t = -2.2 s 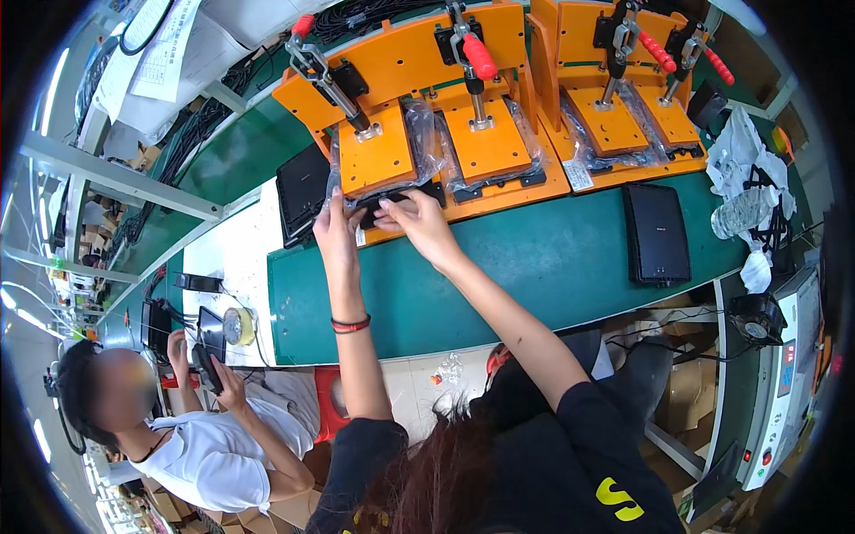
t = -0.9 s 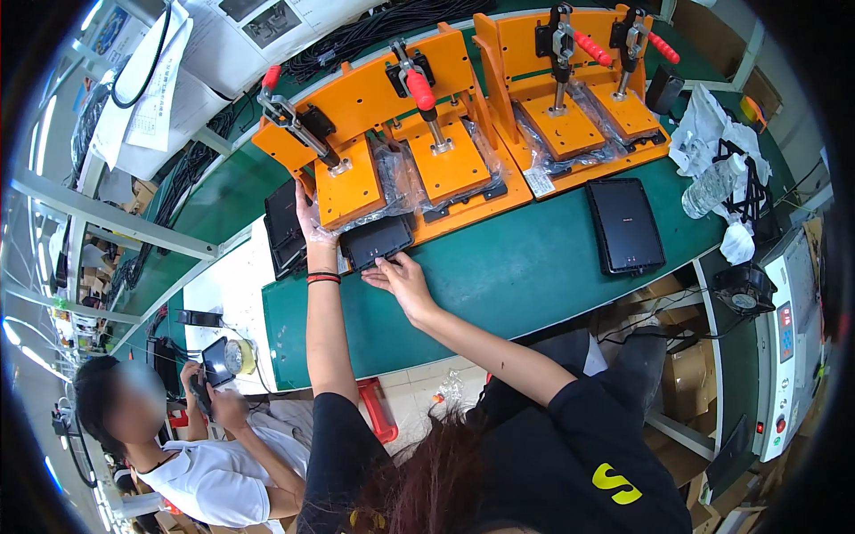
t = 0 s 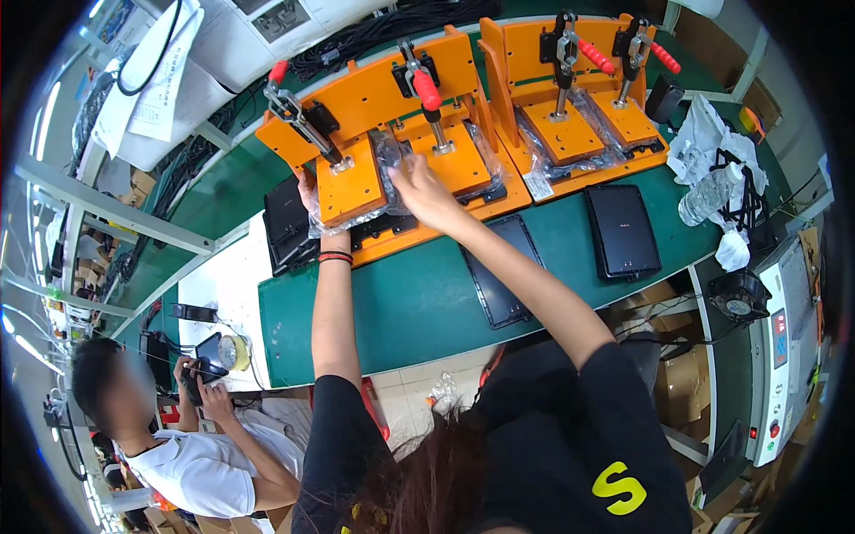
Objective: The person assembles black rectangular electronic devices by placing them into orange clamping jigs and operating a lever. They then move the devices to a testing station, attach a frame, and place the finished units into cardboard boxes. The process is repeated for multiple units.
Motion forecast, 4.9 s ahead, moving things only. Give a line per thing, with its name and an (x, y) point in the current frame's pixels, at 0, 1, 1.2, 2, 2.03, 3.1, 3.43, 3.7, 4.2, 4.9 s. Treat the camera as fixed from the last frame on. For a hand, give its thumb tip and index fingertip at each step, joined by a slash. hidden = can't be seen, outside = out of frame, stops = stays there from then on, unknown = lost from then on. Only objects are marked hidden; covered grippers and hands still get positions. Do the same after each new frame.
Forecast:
black tablet back shell: (508, 274) (508, 274) (508, 274) (501, 276) (503, 277) (608, 250) (644, 237) (627, 217) (615, 218) (614, 226)
red-handled toggle clamp lever: (279, 72) (262, 75) (294, 149) stops
left hand: (300, 174)/(307, 156) (215, 74)/(263, 65) (139, 112)/(194, 46) (465, 286)/(459, 276) (466, 282)/(463, 274) (582, 277)/(596, 230) (642, 243)/(628, 175) (605, 217)/(597, 168) (592, 217)/(581, 187) (580, 215)/(570, 192)
right hand: (389, 168)/(408, 157) (356, 151)/(364, 137) (403, 119)/(391, 107) (527, 319)/(548, 284) (531, 318)/(551, 283) (680, 279)/(653, 236) (686, 270)/(667, 232) (675, 229)/(654, 205) (653, 213)/(646, 204) (659, 233)/(658, 216)

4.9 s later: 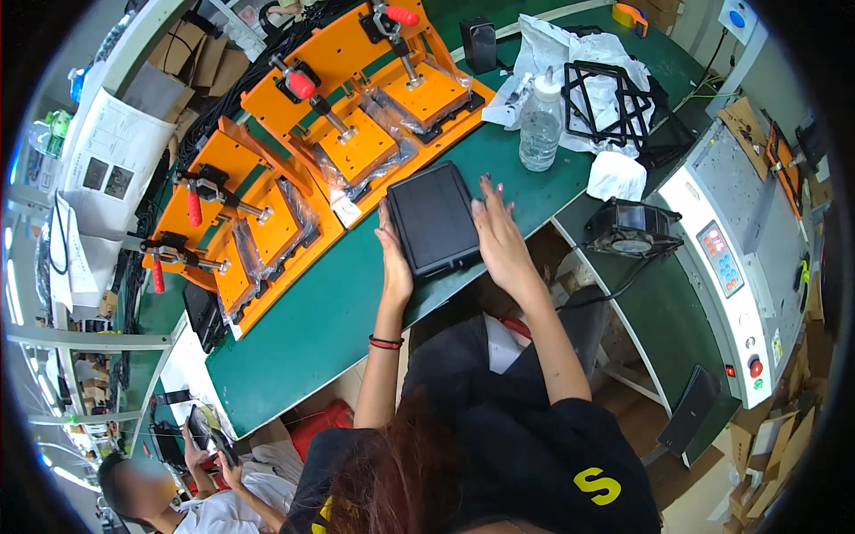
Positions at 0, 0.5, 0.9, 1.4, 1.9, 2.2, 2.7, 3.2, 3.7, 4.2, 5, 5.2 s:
left hand: (375, 228)/(385, 200) (383, 256)/(384, 225) (409, 290)/(393, 266) (397, 262)/(395, 237) (384, 244)/(392, 220) (385, 236)/(392, 213) (401, 257)/(397, 236) (393, 240)/(393, 219) (394, 243)/(394, 221) (395, 239)/(397, 216) (572, 375)/(587, 356) (573, 367)/(584, 345)
right hand: (475, 206)/(487, 181) (487, 274)/(501, 250) (456, 279)/(476, 265) (456, 264)/(507, 232) (484, 228)/(514, 202) (496, 210)/(511, 190) (502, 236)/(523, 215) (484, 199)/(468, 187) (478, 209)/(471, 194) (482, 207)/(471, 191) outside outside

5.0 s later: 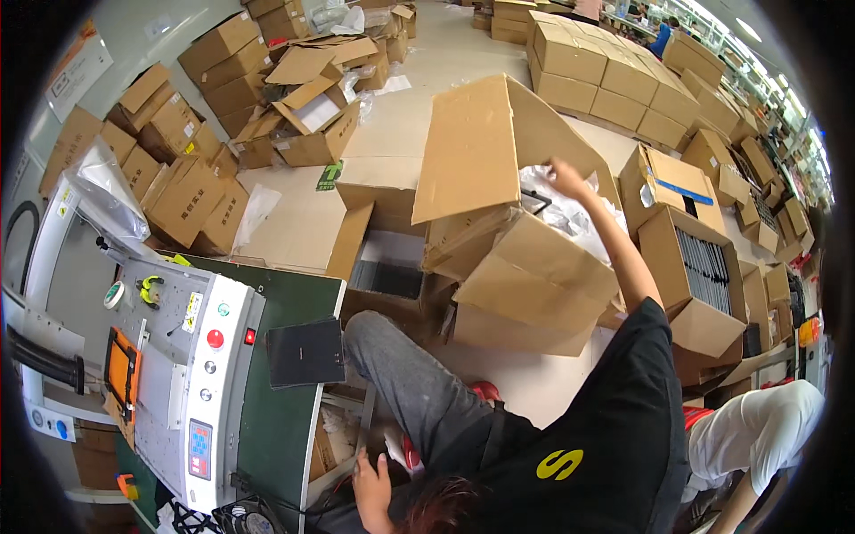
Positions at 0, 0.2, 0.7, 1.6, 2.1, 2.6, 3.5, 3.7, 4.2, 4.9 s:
black plastic bezel frame: (122, 372) (122, 372) (122, 372) (122, 372) (123, 402) outside (294, 516) (302, 491) (351, 466) (361, 511)
black plastic bezel frame: (537, 200) (544, 182) (578, 85) (222, 411) (170, 373) (128, 418) (123, 411) stops
left hand: (383, 460)/(363, 452) (377, 466)/(358, 462) (398, 448)/(376, 433) (135, 445)/(136, 434) (126, 371)/(101, 414) outside outside/(270, 515) (351, 515)/(276, 492) outside/(351, 469) (345, 512)/(367, 457)
right hand: (535, 170)/(536, 163) (505, 201)/(507, 194) (591, 116)/(584, 100) (311, 398)/(291, 391) (250, 373)/(232, 366) (153, 411)/(145, 400) (243, 326)/(211, 296) (240, 332)/(207, 298) (328, 403)/(278, 440) (346, 381)/(316, 353)

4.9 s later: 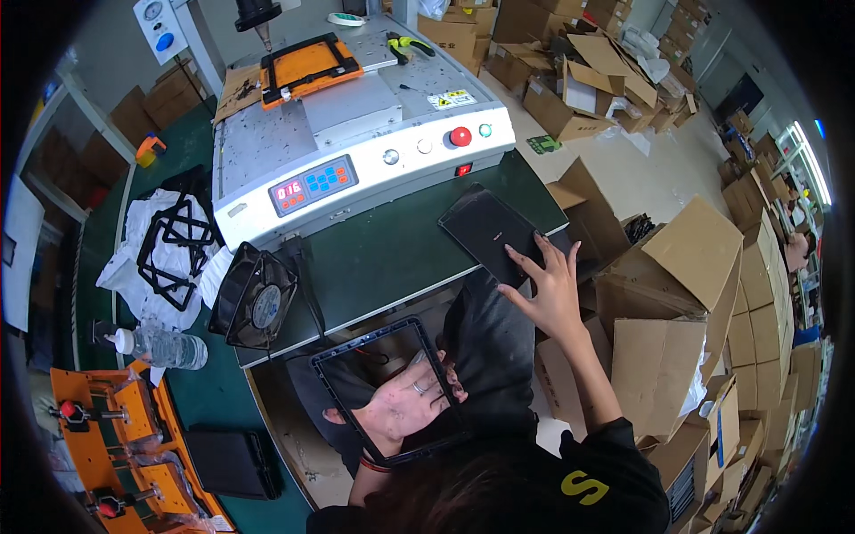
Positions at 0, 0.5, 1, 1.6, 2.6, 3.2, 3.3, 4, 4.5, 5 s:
black plastic bezel frame: (389, 391) (375, 339) (378, 337) (381, 335) (380, 356) outside outside (218, 508) outside outside
black tablet back panel: (492, 235) (426, 303) (390, 324) (390, 326) (382, 351) outside outside (225, 476) (271, 524) outside
left hand: (387, 379)/(445, 355) (344, 364)/(397, 295) unknown
right hand: (506, 287)/(516, 244) (479, 378)/(464, 302) (422, 394)/(424, 321) (417, 394)/(422, 326) (399, 394)/(379, 349) (355, 508)/(309, 506) outside (259, 492)/(243, 487) (301, 533)/outside outside

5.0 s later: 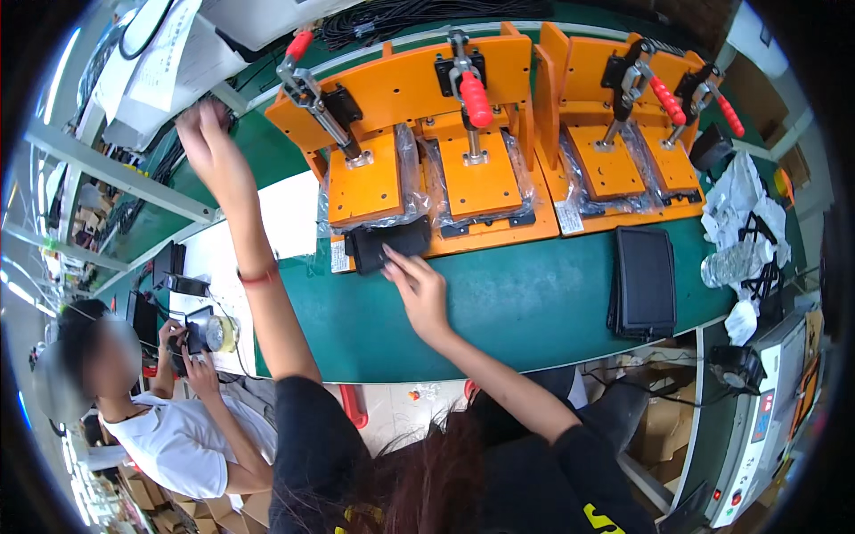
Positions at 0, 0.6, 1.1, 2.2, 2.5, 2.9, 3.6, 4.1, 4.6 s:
black tablet back shell: hidden hidden (374, 242) (456, 309) (456, 309) (456, 309) (641, 274) (627, 262) (644, 275)
red-handled toggle clamp lever: (299, 44) (299, 44) (299, 44) (299, 44) (302, 141) (304, 154) stops
left hand: (212, 108)/(220, 105) (295, 218)/(313, 217) (306, 202)/(318, 199) (151, 65)/(220, 38) (348, 119)/(344, 126) (383, 282)/(356, 260) (591, 258)/(592, 245) (605, 237)/(589, 228) (632, 399)/(647, 373)
right hand: (393, 271)/(389, 252) (370, 240)/(367, 234) (367, 237)/(364, 241) (492, 382)/(480, 392) (487, 382)/(478, 392) (496, 332)/(513, 308) (653, 323)/(679, 299) (657, 296)/(665, 281) (686, 366)/(701, 356)

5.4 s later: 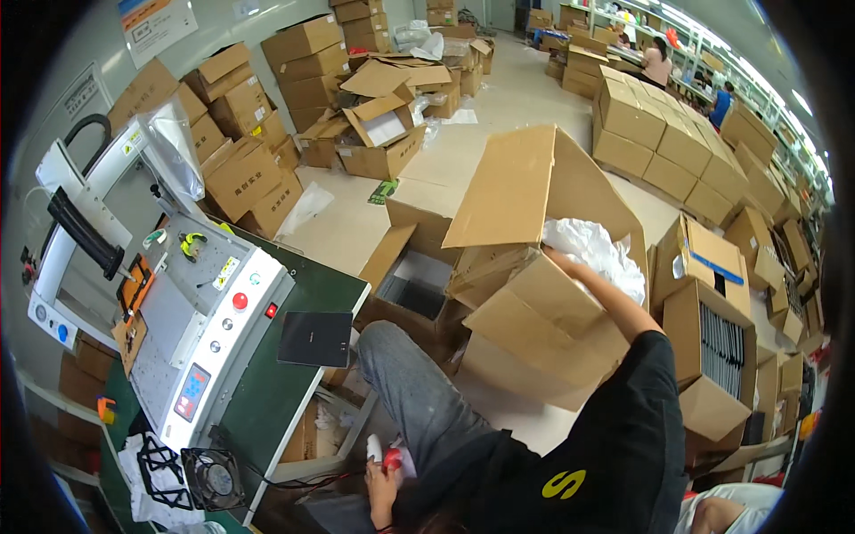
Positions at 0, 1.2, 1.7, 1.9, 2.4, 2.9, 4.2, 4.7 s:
black plastic bezel frame: hidden hidden (455, 231) (386, 345) (307, 442) (341, 462) (365, 446) hidden
left hand: (392, 464)/(373, 456) (389, 459)/(375, 455) (362, 425)/(358, 405) (339, 429)/(318, 384) (260, 442)/(266, 421) (304, 460)/(309, 455) (360, 449)/(368, 458) (337, 444)/(344, 441)
right hand: (535, 263)/(540, 264) (541, 255)/(546, 255) (532, 209)/(518, 203) (422, 326)/(411, 324) (345, 448)/(329, 440) (353, 427)/(348, 441) (363, 441)/(363, 433) (367, 434)/(367, 430)

